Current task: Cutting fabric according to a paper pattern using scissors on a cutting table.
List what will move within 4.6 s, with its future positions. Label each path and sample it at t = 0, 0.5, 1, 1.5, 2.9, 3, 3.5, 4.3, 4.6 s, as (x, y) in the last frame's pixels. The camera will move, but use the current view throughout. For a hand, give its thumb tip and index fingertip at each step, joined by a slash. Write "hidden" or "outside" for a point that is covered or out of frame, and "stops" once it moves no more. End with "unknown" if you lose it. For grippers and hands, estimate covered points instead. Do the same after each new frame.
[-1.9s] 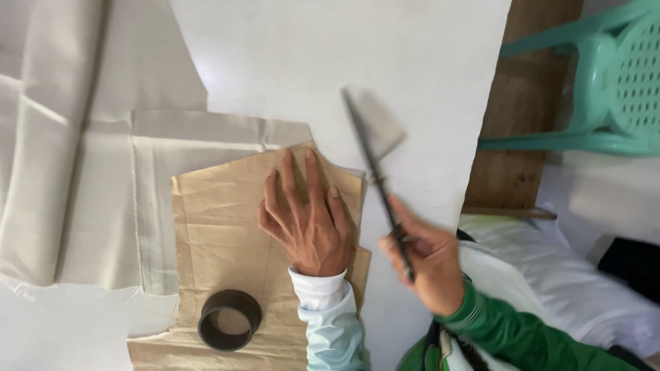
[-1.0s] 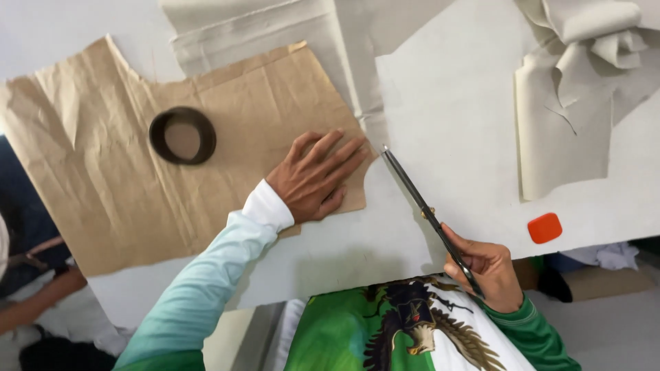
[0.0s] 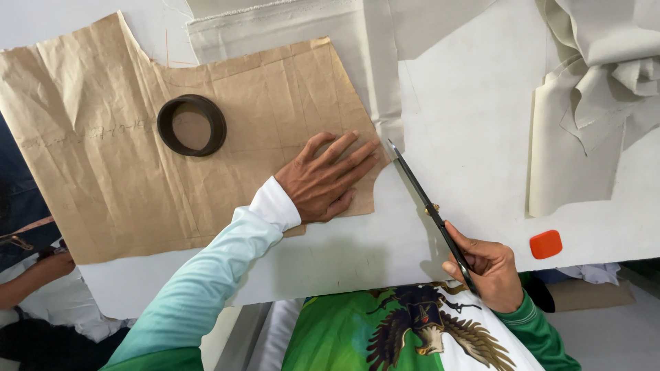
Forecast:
black tailor's scissors: (431, 209) (427, 200) (423, 191) (423, 192) (414, 170) (415, 169) (409, 159) (401, 135) (399, 136)
left hand: (353, 190)/(377, 154) (353, 190)/(378, 154) (349, 189)/(368, 156) (356, 140)/(350, 98) (355, 142)/(337, 82) stops
right hand: (445, 265)/(448, 221) (440, 257)/(443, 213) (437, 248)/(439, 208) (435, 249)/(439, 206) (427, 227)/(430, 186) (423, 228)/(430, 184) (418, 216)/(423, 172) (412, 198)/(417, 151) (411, 196)/(417, 151)

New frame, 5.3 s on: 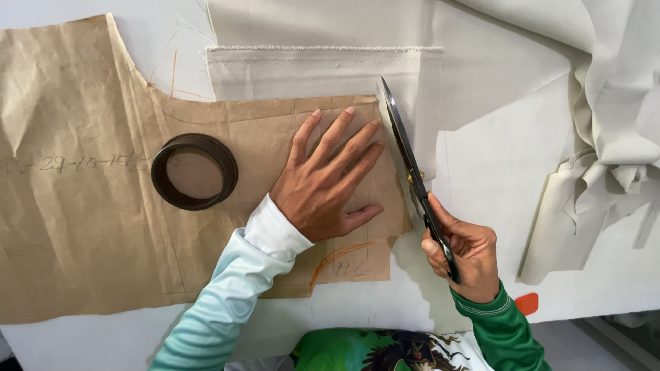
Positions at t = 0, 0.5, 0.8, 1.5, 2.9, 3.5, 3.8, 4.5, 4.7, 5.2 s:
black tailor's scissors: (416, 179) (454, 179) (494, 123) (523, 61) (509, 60) (496, 65) (486, 64) (467, 63) (461, 63) (454, 66)
right hand: (425, 244)/(431, 197) (490, 233)/(474, 192) (564, 172)/(524, 124) (618, 79)/(549, 49) (600, 80)/(534, 46) (578, 88)/(522, 50) (566, 93)/(511, 52) (548, 87)/(490, 49) (543, 86)/(481, 49) (533, 92)/(476, 51)

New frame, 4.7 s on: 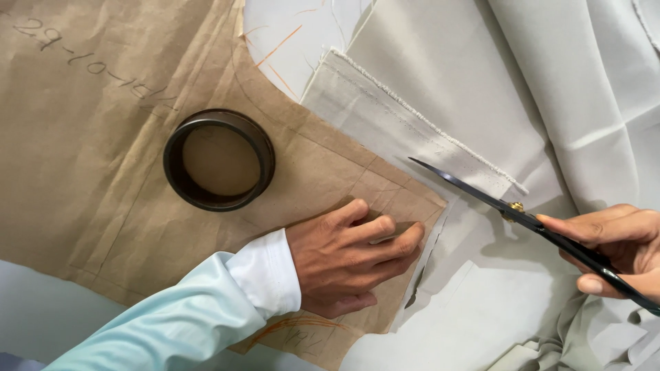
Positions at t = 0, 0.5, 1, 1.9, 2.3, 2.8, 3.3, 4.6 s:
black tailor's scissors: (515, 212) (507, 210) (498, 204) (500, 192) (569, 324) (430, 351) hidden (484, 187)
left hand: (370, 298)/(412, 244) (370, 297)/(409, 245) (370, 298)/(408, 244) (370, 296)/(406, 244) (372, 295)/(420, 251) (367, 268)/(410, 241) (381, 293)/(404, 256) (379, 297)/(402, 265)
right hand: (574, 284)/(541, 215) (563, 284)/(534, 213) (554, 278)/(530, 207) (554, 265)/(534, 200) outside/(586, 331) outside/(419, 360) unknown

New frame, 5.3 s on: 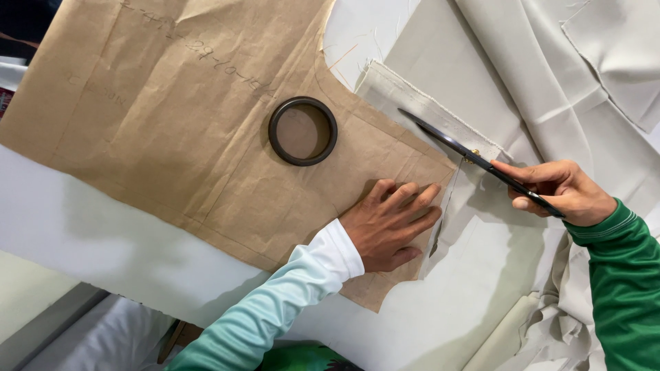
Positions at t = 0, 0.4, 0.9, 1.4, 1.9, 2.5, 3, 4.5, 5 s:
black tailor's scissors: (472, 157) (483, 165) (507, 346) outside outside (309, 312) (308, 314) (280, 322) (280, 318)
brown paper pattern: (237, 139) (237, 139) (237, 139) (256, 146) (239, 137) (195, 67) stops
left hand: (415, 249)/(431, 212) (415, 261)/(432, 214) (426, 269)/(422, 226) (394, 306)/(396, 269) (373, 271)/(386, 275) (85, 190)/(76, 186) (183, 225)/(179, 229) (302, 257)/(314, 229) (302, 253)/(313, 227)
right hand: (515, 207)/(492, 164) (526, 218)/(504, 176) outside/(509, 362) outside outside outside/(313, 333) outside/(307, 332) outside/(276, 335) outside/(276, 333)

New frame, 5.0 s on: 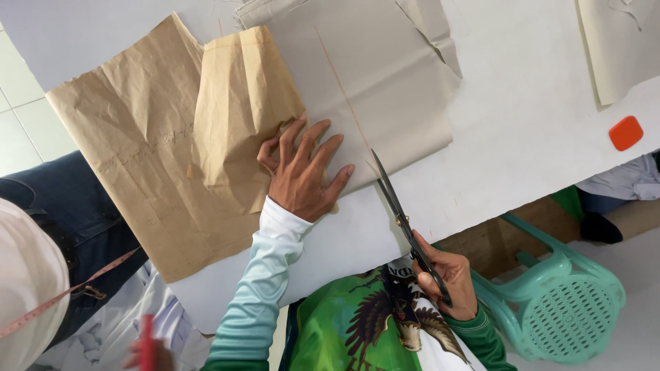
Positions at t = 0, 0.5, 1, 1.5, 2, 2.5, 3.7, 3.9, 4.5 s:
black tailor's scissors: (403, 221) (393, 224) (391, 222) (394, 225) (395, 229) (391, 216) (384, 194) (382, 194) (375, 178)
right hand: (417, 275)/(414, 232) (402, 276)/(406, 235) (396, 275)/(405, 235) (401, 278)/(409, 237) (404, 283)/(410, 241) (400, 270)/(405, 229) (394, 248)/(398, 208) (391, 248)/(395, 208) (387, 234)/(391, 196)

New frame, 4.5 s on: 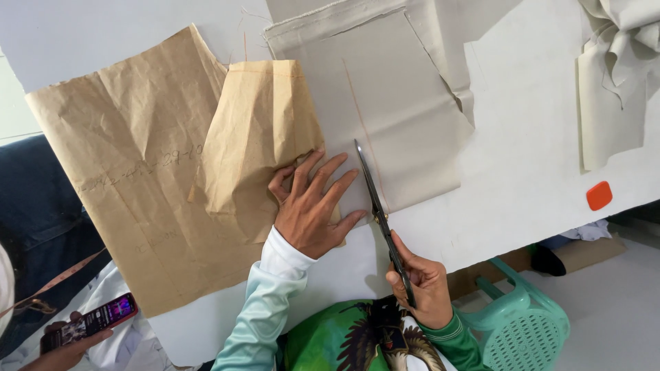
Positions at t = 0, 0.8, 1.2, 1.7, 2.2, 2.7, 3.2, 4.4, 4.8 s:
black tailor's scissors: (379, 214) (382, 202) (377, 194) (371, 176) (369, 161) (367, 144) (367, 129) (544, 189) (553, 141)
beige fabric panel: (405, 122) (405, 122) (405, 122) (405, 122) (405, 122) (405, 122) (405, 122) (405, 122) (469, 197)
left hand: (365, 211)/(355, 176) (364, 210)/(354, 178) (363, 210)/(352, 178) (363, 210)/(353, 177) (360, 207)/(351, 175) (361, 205)/(351, 176) (362, 209)/(353, 177) (430, 206)/(428, 177) (485, 219)/(480, 217)
right hand: (388, 275)/(392, 234) (391, 260)/(394, 217) (385, 252)/(390, 208) (379, 235)/(386, 193) (377, 216)/(381, 182) (378, 196)/(379, 164) (381, 179)/(380, 147) (522, 239)/(551, 212) (538, 193)/(556, 164)

